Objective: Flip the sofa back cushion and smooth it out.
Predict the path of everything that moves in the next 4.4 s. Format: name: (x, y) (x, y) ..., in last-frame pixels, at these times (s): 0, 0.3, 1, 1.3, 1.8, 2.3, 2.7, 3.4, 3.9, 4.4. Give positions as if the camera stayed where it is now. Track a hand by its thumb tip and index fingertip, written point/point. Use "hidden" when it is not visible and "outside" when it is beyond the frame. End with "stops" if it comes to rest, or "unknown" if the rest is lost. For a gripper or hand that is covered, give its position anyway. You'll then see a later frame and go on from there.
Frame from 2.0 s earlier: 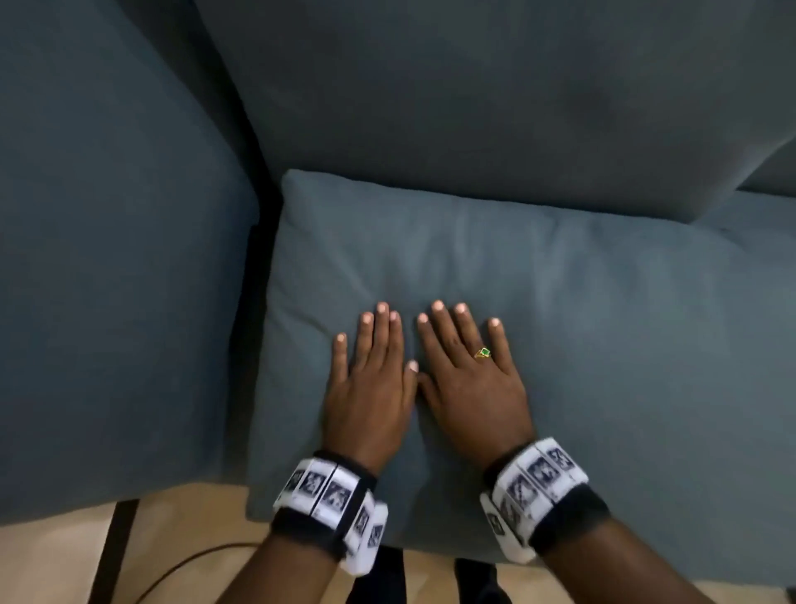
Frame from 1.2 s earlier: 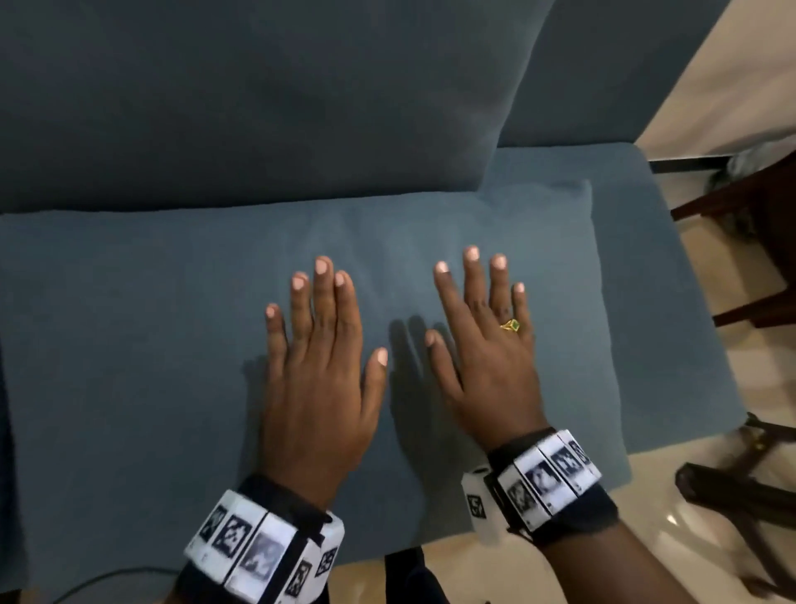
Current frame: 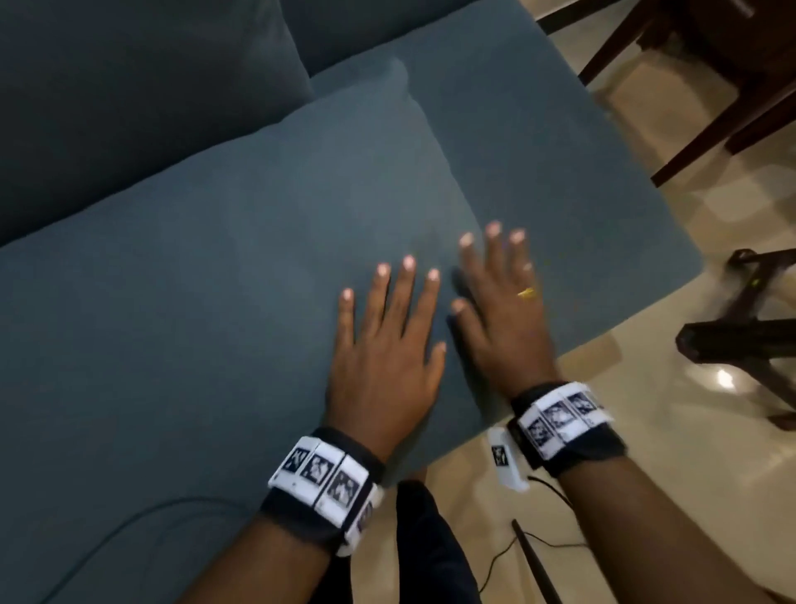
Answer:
left hand: (434, 334)/(421, 266) (371, 389)/(351, 324) (126, 515)/(53, 480) outside outside outside (239, 543)/(159, 518) (440, 434)/(435, 384) (459, 432)/(467, 386) (215, 494)/(135, 411)
right hand: (451, 296)/(473, 232) (409, 363)/(413, 299) (186, 478)/(175, 408) (26, 563)/outside outside outside (257, 512)/(211, 484) (480, 386)/(516, 337) (487, 386)/(516, 339) (294, 447)/(278, 364)

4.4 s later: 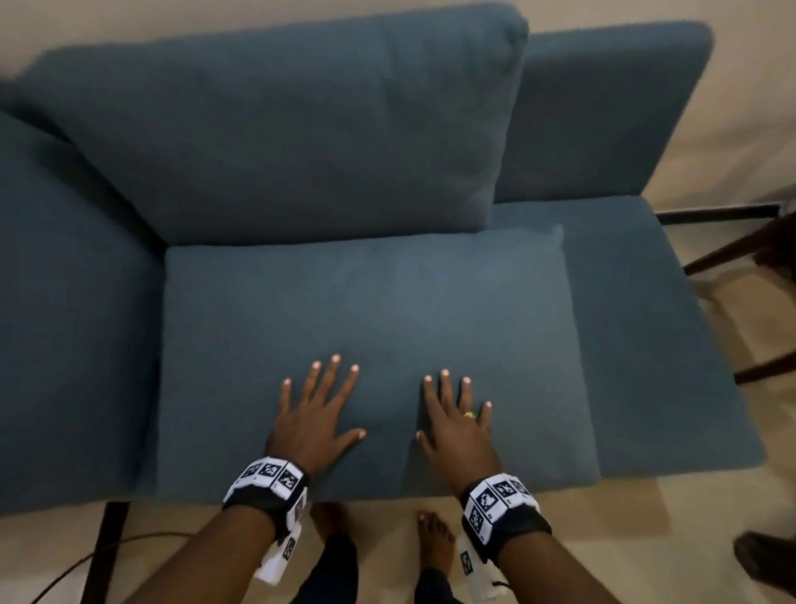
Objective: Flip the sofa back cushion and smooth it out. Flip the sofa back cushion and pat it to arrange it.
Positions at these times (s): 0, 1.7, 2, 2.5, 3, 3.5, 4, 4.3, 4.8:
blue-grey sofa back cushion: (373, 361) (271, 270) (280, 165) (323, 225) (303, 160) (276, 204) (295, 265) (305, 267) (338, 226)
left hand: (370, 434)/(358, 366) outside outside outside outside outside outside outside outside
right hand: (425, 429)/(437, 376) (316, 71)/(348, 118) outside/(487, 37) outside outside unknown

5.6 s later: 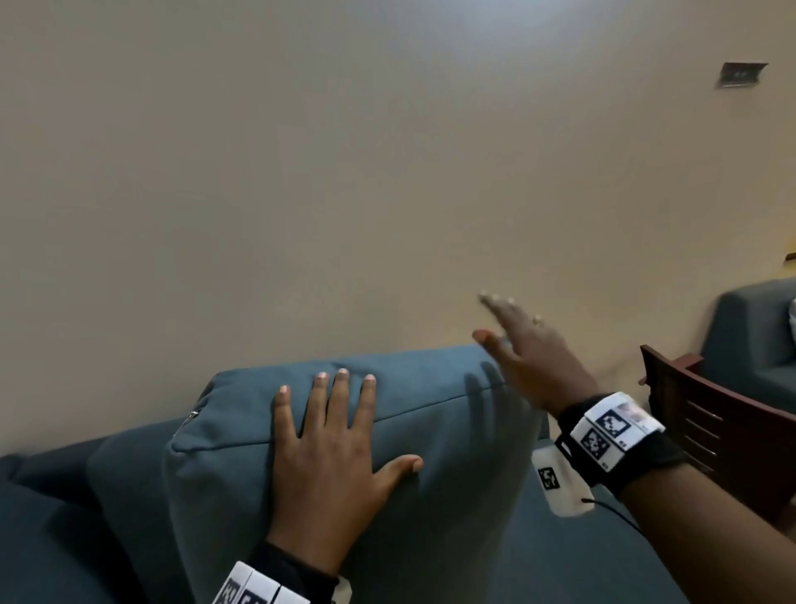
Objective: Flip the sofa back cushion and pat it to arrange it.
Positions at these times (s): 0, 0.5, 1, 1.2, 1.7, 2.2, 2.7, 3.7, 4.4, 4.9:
blue-grey sofa back cushion: (361, 498) (359, 509) (311, 502) (287, 506) (269, 504) (260, 510) (271, 500) (327, 584) (394, 603) (333, 574)
left hand: (418, 458)/(364, 400) (415, 462)/(367, 397) (297, 402)/(264, 374) (235, 408)/(212, 388) (179, 452)/(134, 401) (137, 444)/(125, 396) (65, 446)/(159, 432) (308, 569)/(283, 501) outside (159, 508)/(141, 559)
right hand: (476, 342)/(474, 307) (467, 374)/(469, 344) (409, 315)/(416, 285) (365, 319)/(372, 292) (213, 394)/(236, 349) (163, 403)/(170, 347) (144, 433)/(145, 353) (512, 411)/(505, 409) outside/(308, 553) (209, 550)/(226, 515)

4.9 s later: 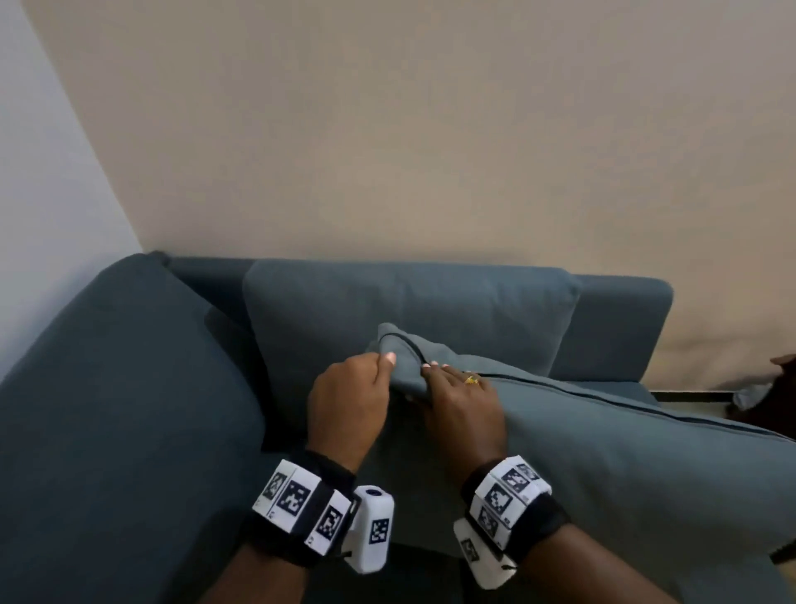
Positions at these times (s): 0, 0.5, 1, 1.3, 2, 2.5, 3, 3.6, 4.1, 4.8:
blue-grey sofa back cushion: (578, 467) (594, 356) (665, 451) (630, 454) (628, 526) (659, 510) (676, 490) (671, 464) (644, 493) (631, 543)
left hand: (389, 349)/(377, 390) (428, 311)/(371, 227) (394, 318)/(428, 315) (387, 322)/(365, 279) (399, 343)/(396, 282) (675, 460)/(593, 324) outside/(716, 342) outside/(722, 363) (698, 439)/(574, 335) (506, 437)/(374, 268)
right hand: (414, 398)/(428, 372) outside outside (795, 295)/outside (509, 373)/(494, 293) (713, 277)/(713, 192) outside outside outside/(795, 282) (649, 257)/(655, 161)

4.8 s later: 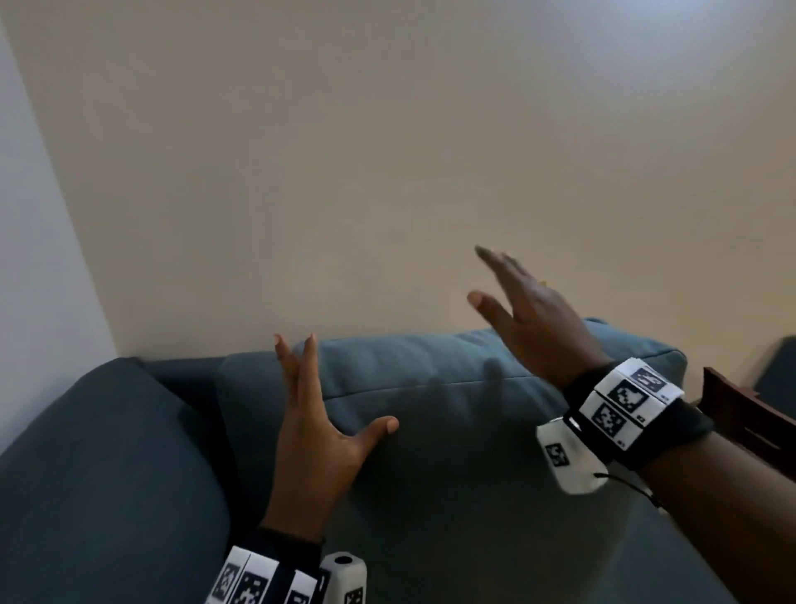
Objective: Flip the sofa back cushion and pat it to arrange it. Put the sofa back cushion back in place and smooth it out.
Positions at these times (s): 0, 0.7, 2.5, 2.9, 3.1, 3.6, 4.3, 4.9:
blue-grey sofa back cushion: (473, 473) (485, 473) (681, 422) (678, 439) (610, 488) (628, 503) (630, 501) (601, 455)
left hand: (400, 424)/(316, 331) (255, 382)/(260, 355) (595, 430)/(577, 466) (616, 447)/(602, 482) (574, 485)/(543, 493) (602, 502)/(579, 537) (555, 485)/(561, 497) (419, 400)/(411, 394)
right hand: (460, 312)/(465, 265) (319, 360)/(317, 310) unknown

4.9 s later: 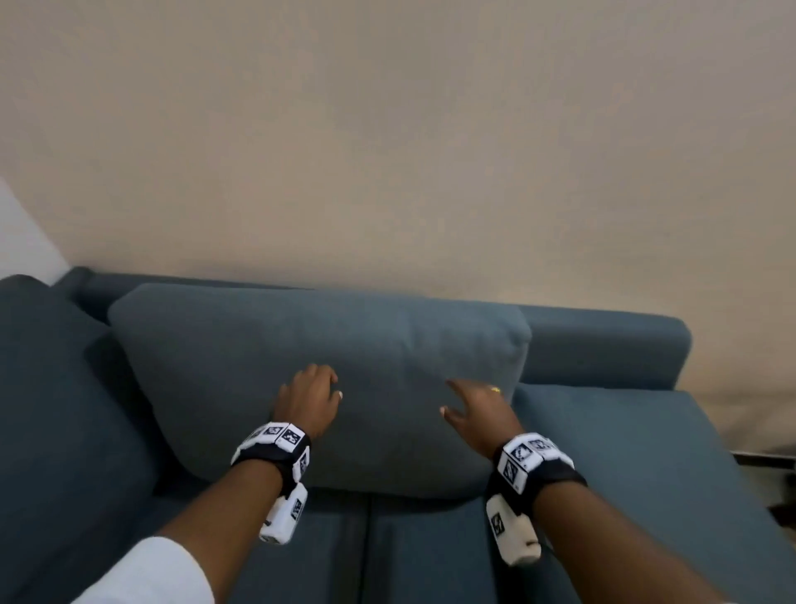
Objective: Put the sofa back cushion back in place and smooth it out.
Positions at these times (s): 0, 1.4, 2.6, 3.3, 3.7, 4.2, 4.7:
blue-grey sofa back cushion: (330, 386) (303, 481) (277, 551) (274, 562) (302, 582) (297, 534) (297, 534)
left hand: (346, 395)/(340, 383) (112, 362)/(119, 364) (177, 459)/(156, 415) (146, 450)/(139, 460) (149, 484)/(123, 474) (170, 410)/(172, 375) (204, 435)/(205, 416)
right hand: (446, 413)/(453, 388) (333, 388)/(340, 371) (332, 504)/(371, 464) (497, 542)/(500, 575) (498, 603)/outside (181, 425)/(192, 379) (231, 444)/(249, 416)

